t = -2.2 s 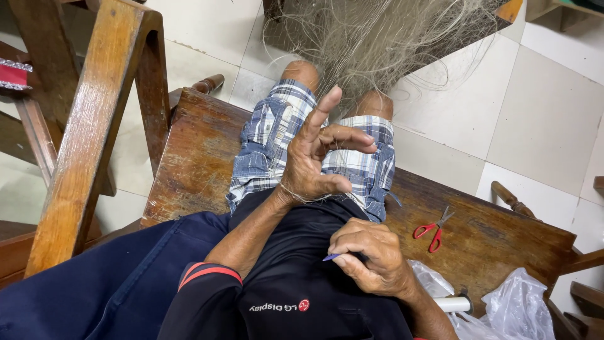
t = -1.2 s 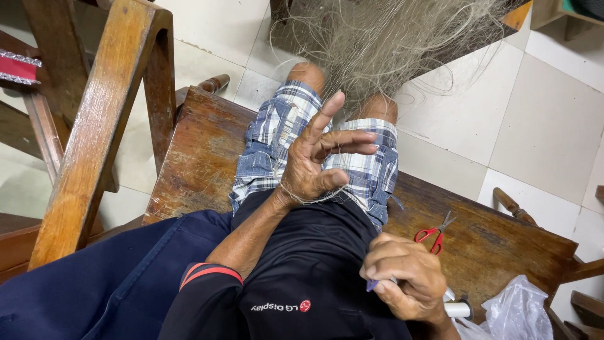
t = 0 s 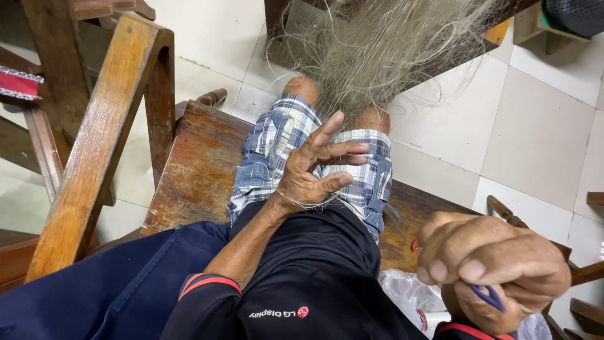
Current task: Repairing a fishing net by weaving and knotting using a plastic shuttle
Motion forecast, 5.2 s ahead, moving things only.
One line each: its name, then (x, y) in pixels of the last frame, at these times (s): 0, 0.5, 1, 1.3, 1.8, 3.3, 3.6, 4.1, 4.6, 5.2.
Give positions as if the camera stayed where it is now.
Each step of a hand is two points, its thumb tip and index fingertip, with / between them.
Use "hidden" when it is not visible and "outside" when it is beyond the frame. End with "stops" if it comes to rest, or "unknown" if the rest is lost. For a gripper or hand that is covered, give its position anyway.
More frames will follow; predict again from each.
blue plastic netting shuttle: (487, 297) (451, 318) (462, 329) (457, 329) (526, 304) (522, 336) outside outside (407, 258) (308, 312)
translucent nylon fishing net: (368, 57) (375, 50) (378, 48) (379, 49) (381, 51) (381, 49) (374, 49) (374, 45) (374, 47) (386, 55)
left hand: (352, 179)/(337, 118) (356, 179)/(333, 113) (362, 184)/(332, 116) (352, 197)/(325, 114) (342, 205)/(326, 144) (349, 156)/(352, 157) (349, 157)/(350, 158) (357, 162)/(357, 161) (355, 165)/(355, 162) (352, 178)/(352, 175)
right hand: (479, 297)/(470, 277) (449, 309)/(436, 300) (458, 324)/(448, 307) (454, 325)/(442, 308) (523, 318)/(506, 282) (530, 332)/(507, 309) outside/(478, 339) outside (417, 262)/(406, 242) outside/(242, 338)

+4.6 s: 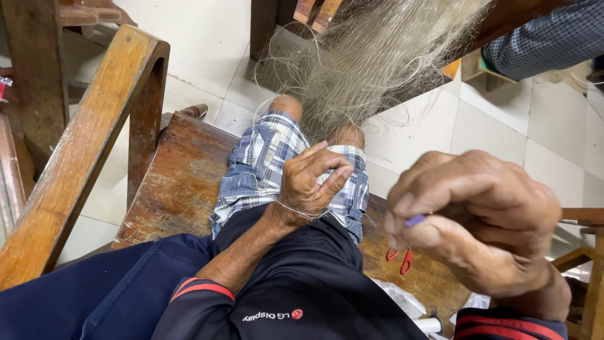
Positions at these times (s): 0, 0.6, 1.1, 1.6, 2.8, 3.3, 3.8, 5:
blue plastic netting shuttle: (415, 221) (328, 283) (270, 323) (257, 315) (273, 330) (271, 329) hidden (482, 230)
translucent nylon fishing net: (364, 68) (373, 76) (369, 79) (365, 80) (366, 80) (367, 78) (373, 77) (366, 76)
left hand: (348, 169)/(347, 167) (344, 180)/(344, 178) (343, 186)/(344, 184) (337, 192)/(339, 187) (333, 187)/(328, 191) (332, 179)/(325, 189) (331, 176)/(319, 189) (327, 174)/(316, 185)
right hand: (424, 222)/(412, 210) (299, 325)/(260, 319) (289, 321)/(270, 306) (276, 311)/(263, 300) (296, 326)/(273, 318) (291, 326)/(270, 317) (297, 324)/(273, 321) (472, 238)/(471, 224)

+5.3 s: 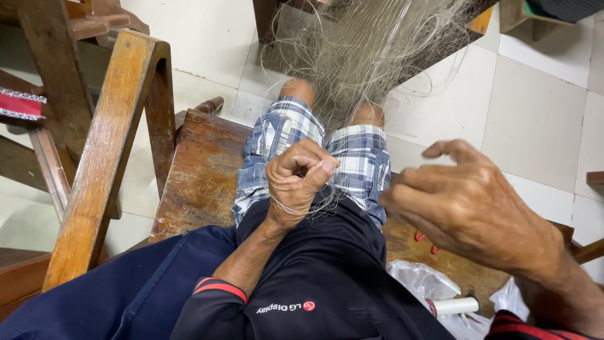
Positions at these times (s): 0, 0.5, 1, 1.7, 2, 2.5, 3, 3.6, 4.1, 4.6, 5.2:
blue plastic netting shuttle: (448, 181) (390, 138) (389, 150) (391, 150) (389, 151) (391, 149) (391, 151) (367, 160) (374, 171) (467, 274) (375, 200)
translucent nylon fishing net: (362, 51) (366, 52) (376, 52) stops
left hand: (333, 163)/(318, 177) (341, 174)/(326, 187) (358, 168)/(342, 177) (359, 168)/(344, 176) (359, 169)/(344, 176) (358, 169)/(343, 177) (357, 169)/(342, 178) (360, 169)/(338, 178) (360, 166)/(337, 180) (351, 165)/(336, 177) (350, 168)/(335, 178)
right hand: (390, 199)/(401, 204) (380, 141)/(390, 150) (393, 149)/(394, 147) (385, 151)/(383, 148) (379, 155)/(377, 151) (386, 151)/(383, 145) (383, 155)/(381, 150) (367, 159)/(366, 149) (373, 167)/(367, 158) (449, 276)/(448, 263) (364, 206)/(359, 190)

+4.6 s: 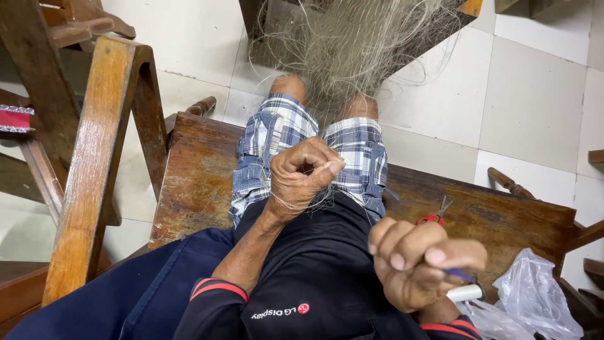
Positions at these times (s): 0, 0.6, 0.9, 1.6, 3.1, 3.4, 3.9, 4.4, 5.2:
blue plastic netting shuttle: (457, 274) (365, 197) (348, 207) (347, 222) (351, 232) (349, 234) (350, 237) (346, 234) (335, 232)
left hand: (339, 164)/(324, 176) (337, 167)/(323, 177) (341, 171)/(326, 181) (341, 185)/(325, 189) (343, 182)/(343, 180) (344, 182)/(339, 185) (342, 181)/(334, 185) (337, 177)/(333, 187) (338, 183)/(332, 183)
right hand: (438, 277)/(437, 263) (355, 204)/(349, 188) (336, 212)/(333, 194) (337, 218)/(331, 213) (340, 227)/(334, 221) (339, 229)/(334, 221) (341, 231)/(336, 225) (340, 228)/(335, 225) (328, 228)/(324, 223)

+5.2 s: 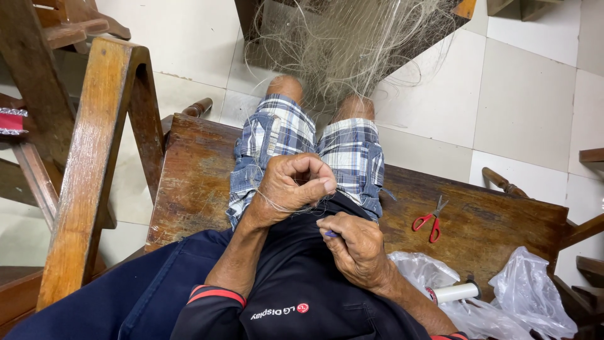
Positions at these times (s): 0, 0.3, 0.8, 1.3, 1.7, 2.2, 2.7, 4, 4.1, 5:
blue plastic netting shuttle: (332, 234) (334, 229) (389, 186) (417, 152) (488, 123) (470, 111) (430, 127) (334, 127) (325, 127) (335, 121)
translucent nylon fishing net: (349, 45) (349, 45) (348, 47) (342, 47) (339, 48) (343, 43) (342, 43) (332, 44) stops
left hand: (335, 185)/(328, 185) (333, 180)/(327, 185) (333, 163)/(330, 165) (327, 158)/(324, 160) (313, 148)/(310, 157) (310, 153)/(307, 160) (290, 145)/(289, 152) (306, 158)/(307, 162) stops
right hand: (325, 230)/(320, 225) (330, 225)/(324, 219) (388, 192)/(381, 174) (422, 143)/(418, 140) (521, 118)/(519, 106) (495, 96)/(498, 92) (440, 112)/(444, 108) (352, 111)/(334, 113) (361, 98)/(330, 115) (330, 104)/(328, 123)

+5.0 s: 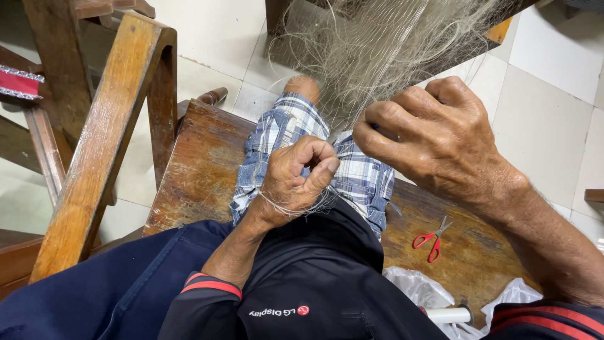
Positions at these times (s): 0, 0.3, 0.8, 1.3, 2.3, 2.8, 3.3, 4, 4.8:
blue plastic netting shuttle: (376, 127) (397, 108) (361, 150) (352, 160) (399, 233) (344, 243) (332, 303) (291, 303) (291, 316)
translucent nylon fishing net: (379, 51) (382, 51) (387, 52) (402, 51) (418, 56) (416, 55) (412, 53) (412, 52) (408, 49)
left hand: (332, 160)/(331, 166) (332, 161)/(330, 167) (336, 157)/(332, 161) (349, 147)/(345, 152) (340, 164)/(332, 168) (337, 161)/(329, 167) (331, 160)/(323, 166) (322, 157)/(315, 165) (316, 157)/(314, 164)
right hand: (374, 110)/(368, 128) (363, 116)/(358, 131) (364, 137)/(358, 141) (351, 178)/(349, 146) (402, 239)/(388, 231) (334, 239)/(322, 238) (323, 293)/(308, 283) (289, 299)/(274, 292) (281, 304)/(288, 296)

